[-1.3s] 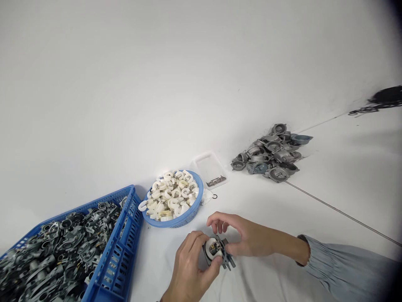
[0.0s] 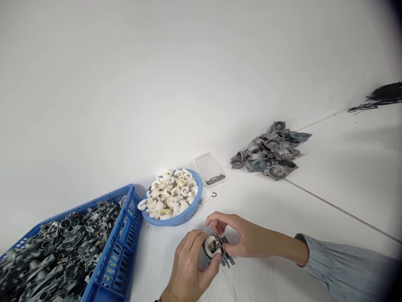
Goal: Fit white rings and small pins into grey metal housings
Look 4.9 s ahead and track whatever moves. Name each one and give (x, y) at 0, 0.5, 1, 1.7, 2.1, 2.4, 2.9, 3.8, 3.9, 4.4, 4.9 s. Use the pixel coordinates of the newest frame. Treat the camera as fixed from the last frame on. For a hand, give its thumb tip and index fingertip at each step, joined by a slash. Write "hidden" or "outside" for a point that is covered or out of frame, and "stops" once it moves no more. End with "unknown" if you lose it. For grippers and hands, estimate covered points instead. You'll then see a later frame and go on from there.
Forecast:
left hand: (213, 251)/(214, 240) (214, 251)/(213, 242) (214, 252)/(213, 241) (215, 251)/(214, 241) (215, 256)/(212, 241) (217, 261)/(211, 239) (214, 260)/(206, 245) (210, 263)/(207, 251) stops
right hand: (227, 249)/(206, 229) (228, 251)/(207, 230) (228, 251)/(207, 231) (229, 252)/(207, 232) (230, 257)/(207, 234) (226, 267)/(205, 236) (223, 272)/(203, 237) (224, 269)/(204, 244) (224, 268)/(204, 243) (223, 268)/(205, 244) (221, 262)/(205, 236)

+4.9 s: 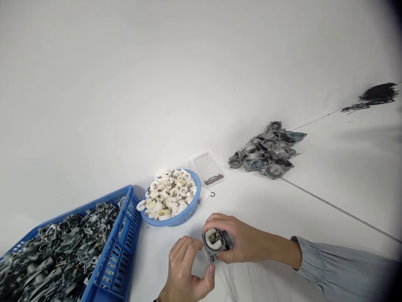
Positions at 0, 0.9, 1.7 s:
grey metal housing with white ring: (217, 242) (219, 223) (241, 176)
left hand: (209, 260)/(207, 252) (207, 258)/(207, 255) (204, 253)/(208, 256)
right hand: (220, 261)/(203, 236) (220, 237)/(207, 214) (237, 180)/(234, 167)

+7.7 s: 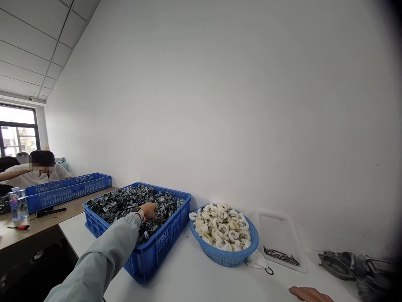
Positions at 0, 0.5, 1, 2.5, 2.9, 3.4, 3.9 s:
grey metal housing: hidden hidden (195, 219) outside outside outside outside
left hand: (156, 220)/(155, 217) (159, 205)/(158, 200) (191, 219)/(192, 216) outside outside outside/(258, 300) outside

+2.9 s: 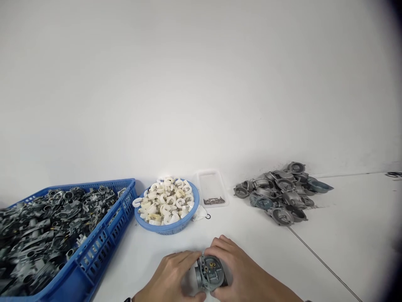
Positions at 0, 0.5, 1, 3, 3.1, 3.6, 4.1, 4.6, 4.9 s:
white plastic ring: hidden hidden hidden (166, 201) (164, 200) (205, 238) (202, 261) (202, 260) (208, 256)
left hand: (199, 290)/(206, 257) (195, 287)/(201, 251) (201, 295)/(203, 255) (209, 261)/(202, 255) (209, 261)/(202, 255) (207, 301)/(197, 270) (206, 298)/(197, 271) (205, 298)/(197, 269) (206, 299)/(196, 268)
right hand: (221, 295)/(206, 267) (230, 269)/(211, 238) (236, 274)/(217, 261) (168, 213)/(167, 208) (166, 210)/(166, 206) (207, 237)/(195, 240) (212, 257)/(198, 277) (204, 274)/(195, 256) (214, 269)/(195, 256)

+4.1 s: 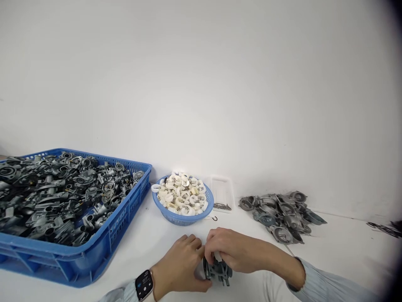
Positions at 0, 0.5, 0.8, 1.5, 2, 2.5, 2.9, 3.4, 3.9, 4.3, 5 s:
white plastic ring: (217, 255) (216, 254) (225, 252) (219, 258) (216, 259) (216, 261) (215, 260) (215, 263) (212, 262) stops
left hand: (211, 287)/(204, 263) (211, 287)/(204, 261) (211, 288)/(204, 260) (210, 287)/(205, 258) (210, 286)/(206, 257) (213, 281)/(214, 255) (213, 288)/(211, 252) (207, 285)/(212, 255) (208, 282)/(215, 253) (212, 268)/(216, 258) (211, 268)/(213, 254)
right hand: (227, 253)/(213, 267) (218, 266)/(208, 249) (230, 264)/(211, 249) (226, 274)/(208, 257) (225, 273)/(206, 256) (234, 208)/(227, 204) (227, 205)/(219, 204) (226, 200)/(219, 199) (225, 248)/(224, 244) (224, 249)/(221, 245) (221, 250)/(218, 247)

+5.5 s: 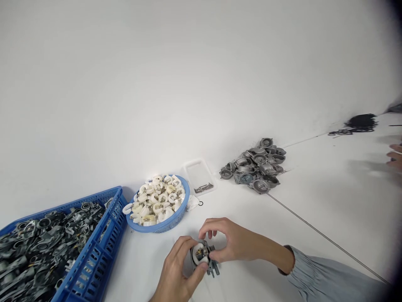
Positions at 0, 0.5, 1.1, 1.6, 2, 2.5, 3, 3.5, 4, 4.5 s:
left hand: (202, 259)/(201, 246) (203, 260)/(201, 246) (202, 261)/(202, 247) (203, 259)/(202, 251) (203, 260)/(202, 251) (203, 259)/(202, 248) (204, 261)/(204, 247) (203, 260)/(206, 245) (206, 269)/(205, 243) (206, 269)/(202, 241)
right hand: (213, 257)/(201, 243) (213, 254)/(200, 244) (213, 254)/(201, 246) (213, 253)/(202, 249) (214, 256)/(201, 249) (213, 255)/(200, 248) (214, 254)/(200, 247) (203, 243)/(199, 241) (203, 248)/(203, 243) (203, 243)/(205, 241)

